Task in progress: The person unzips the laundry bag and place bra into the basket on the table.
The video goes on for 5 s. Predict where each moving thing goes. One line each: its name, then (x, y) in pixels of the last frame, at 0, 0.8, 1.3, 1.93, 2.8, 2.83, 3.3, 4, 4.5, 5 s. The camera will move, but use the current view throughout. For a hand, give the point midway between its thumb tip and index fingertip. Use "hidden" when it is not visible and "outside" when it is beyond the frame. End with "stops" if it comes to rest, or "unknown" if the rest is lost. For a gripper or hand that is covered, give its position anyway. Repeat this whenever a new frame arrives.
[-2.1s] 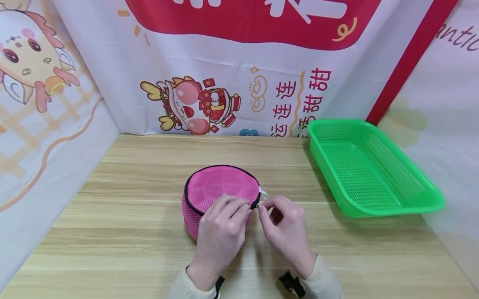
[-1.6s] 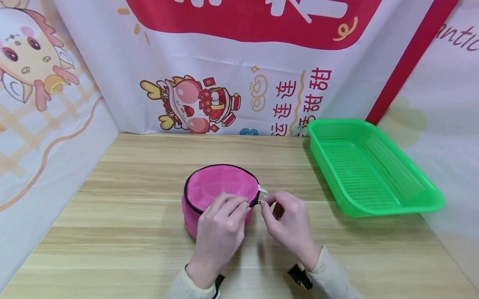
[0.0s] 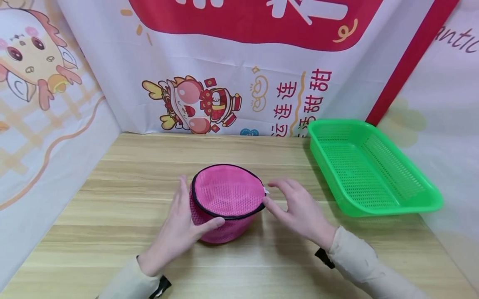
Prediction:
right hand: (261, 192) (234, 197) (228, 199) (226, 201) (225, 199) (225, 198) (227, 195) (237, 185) (242, 181) (254, 176)

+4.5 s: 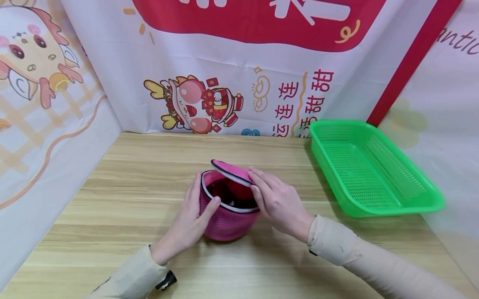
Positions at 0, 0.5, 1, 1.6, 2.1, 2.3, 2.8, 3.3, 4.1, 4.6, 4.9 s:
right hand: (246, 180) (258, 176) (275, 168) (284, 163) (289, 162) (291, 161) (297, 166) (300, 174) (298, 186) (291, 184) (283, 182)

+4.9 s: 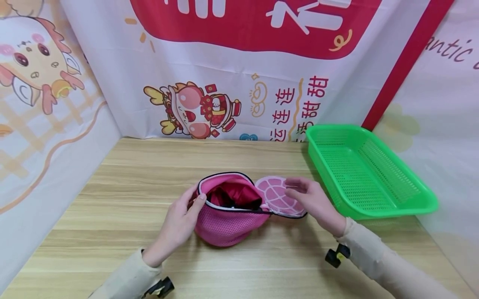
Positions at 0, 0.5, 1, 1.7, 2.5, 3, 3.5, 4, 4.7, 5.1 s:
right hand: (281, 185) (273, 185) (264, 184) (252, 181) (243, 185) (241, 191) (238, 195) (235, 195) (238, 191) (237, 187)

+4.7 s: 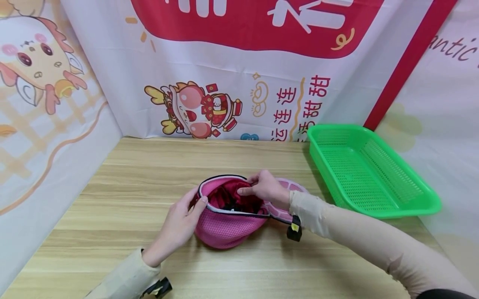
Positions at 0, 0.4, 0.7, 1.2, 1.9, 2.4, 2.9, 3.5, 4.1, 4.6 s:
dark red bra: (234, 195) (235, 192) (233, 197) (233, 197) (235, 191) (235, 189) (240, 183) (247, 179) (256, 171) (268, 156)
left hand: (202, 191) (202, 191) (202, 191) (202, 191) (201, 192) (199, 189) (192, 200) stops
right hand: (237, 191) (237, 187) (236, 194) (239, 198) (239, 189) (242, 184) (249, 175) (257, 169) (269, 155) (279, 143)

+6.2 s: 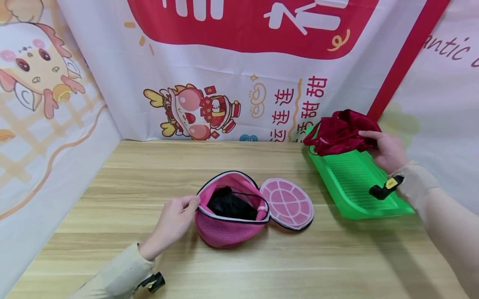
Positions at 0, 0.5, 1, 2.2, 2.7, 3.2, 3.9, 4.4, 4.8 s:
dark red bra: hidden (360, 136) (359, 142) (343, 154) (344, 159) (346, 162) (350, 163) stops

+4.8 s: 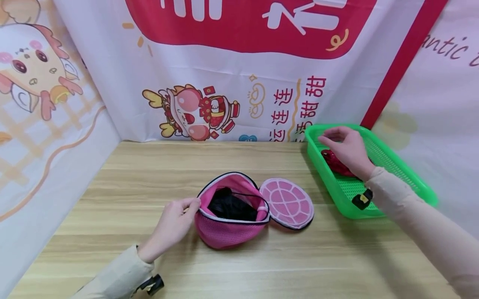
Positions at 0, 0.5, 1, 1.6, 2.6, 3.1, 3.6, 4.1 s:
right hand: (316, 136) (292, 150) (264, 174) (241, 193) (232, 201) (238, 217) (230, 209) (229, 209)

